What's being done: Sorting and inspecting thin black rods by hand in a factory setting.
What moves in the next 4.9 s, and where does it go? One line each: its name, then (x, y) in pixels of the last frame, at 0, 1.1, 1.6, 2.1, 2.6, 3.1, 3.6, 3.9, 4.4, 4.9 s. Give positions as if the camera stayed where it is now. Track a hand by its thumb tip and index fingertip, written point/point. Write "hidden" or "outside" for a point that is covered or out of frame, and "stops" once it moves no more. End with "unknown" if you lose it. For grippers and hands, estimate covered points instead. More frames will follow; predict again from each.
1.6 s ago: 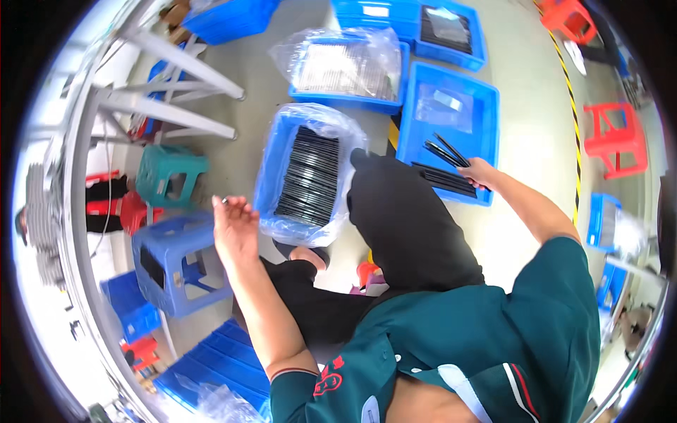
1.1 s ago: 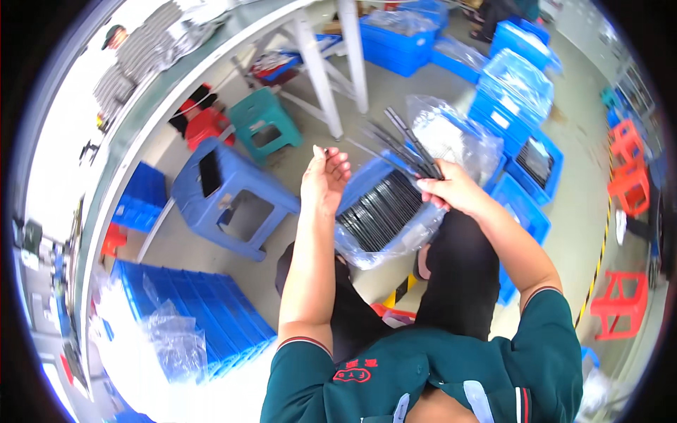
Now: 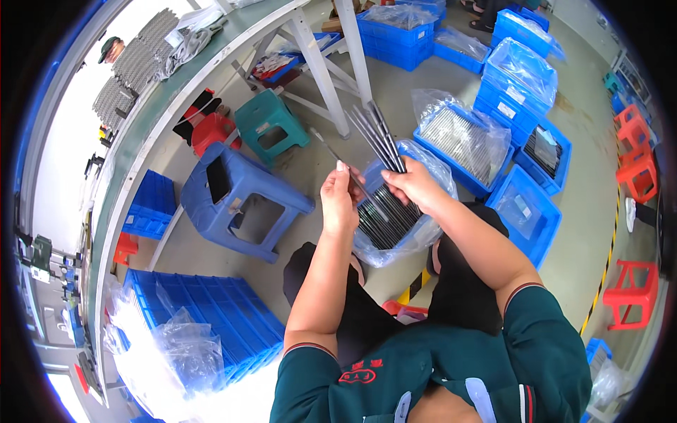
bundle of thin black rods: (385, 148) (397, 147) (439, 118) (373, 151) (369, 183) (375, 177) (384, 152) (397, 145) (424, 128) (372, 163)
small bunch of thin black rods: hidden hidden (406, 185) (385, 236) (322, 191) (328, 190) (347, 190) (377, 208) (368, 214) (356, 206)
left hand: (343, 164)/(358, 175) (377, 184)/(390, 200) (393, 209)/(396, 226) (391, 192)/(399, 207) (301, 167)/(315, 170) (309, 163)/(326, 169) (349, 164)/(362, 176) (380, 176)/(389, 191) (370, 183)/(381, 201) (349, 172)/(360, 186)
right hand: (382, 172)/(388, 174) (383, 162)/(388, 172) (421, 117)/(424, 130) (374, 172)/(379, 177) (374, 197)/(377, 197) (376, 192)/(384, 195) (382, 169)/(386, 174) (384, 161)/(395, 168) (408, 134)/(417, 145) (377, 174)/(382, 180)

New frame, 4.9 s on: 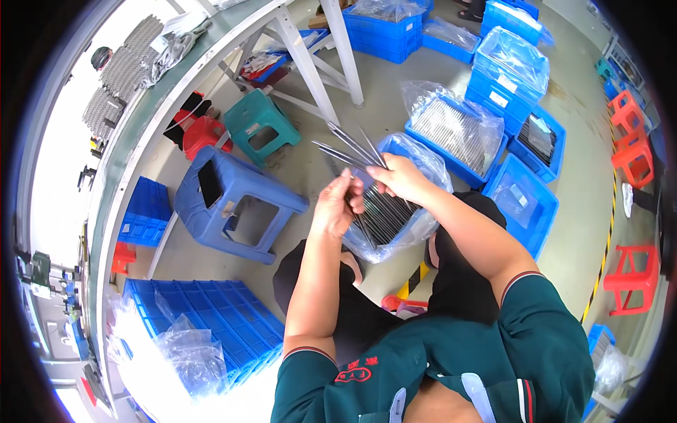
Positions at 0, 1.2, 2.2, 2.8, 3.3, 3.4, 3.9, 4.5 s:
bundle of thin black rods: (365, 159) (382, 134) (414, 125) (373, 157) (372, 174) (373, 174) (371, 163) (418, 116)
small bunch of thin black rods: (350, 203) (351, 193) (370, 209) (335, 195) (327, 186) (328, 186) (346, 186) (384, 215)
left hand: (342, 170)/(354, 183) (345, 161)/(355, 175) (369, 178)/(381, 194) (317, 164)/(333, 172) (303, 161)/(321, 163) (304, 161)/(322, 163) (344, 162)/(357, 173) (386, 183)/(391, 201)
right hand: (370, 170)/(376, 176) (376, 156)/(382, 158) (404, 126)/(411, 137) (374, 171)/(377, 173) (373, 189)/(375, 186) (372, 189)/(376, 188) (364, 165)/(367, 177) (404, 114)/(409, 125)

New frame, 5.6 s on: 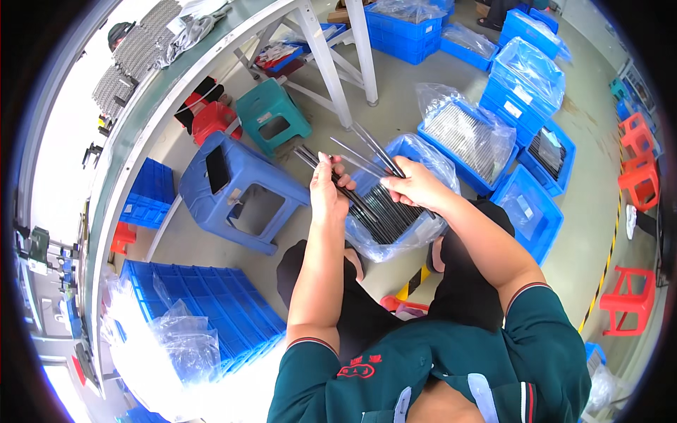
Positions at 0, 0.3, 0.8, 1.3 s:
bundle of thin black rods: (385, 165) (383, 171) (381, 151) (416, 126)
small bunch of thin black rods: (340, 187) (342, 185) (354, 188) (390, 212)
left hand: (321, 155)/(335, 162) (325, 155)/(340, 160) (348, 158)/(360, 172) (397, 186)/(400, 202)
right hand: (384, 180)/(387, 179) (379, 185)/(383, 183) (378, 163)/(381, 167) (408, 126)/(408, 136)

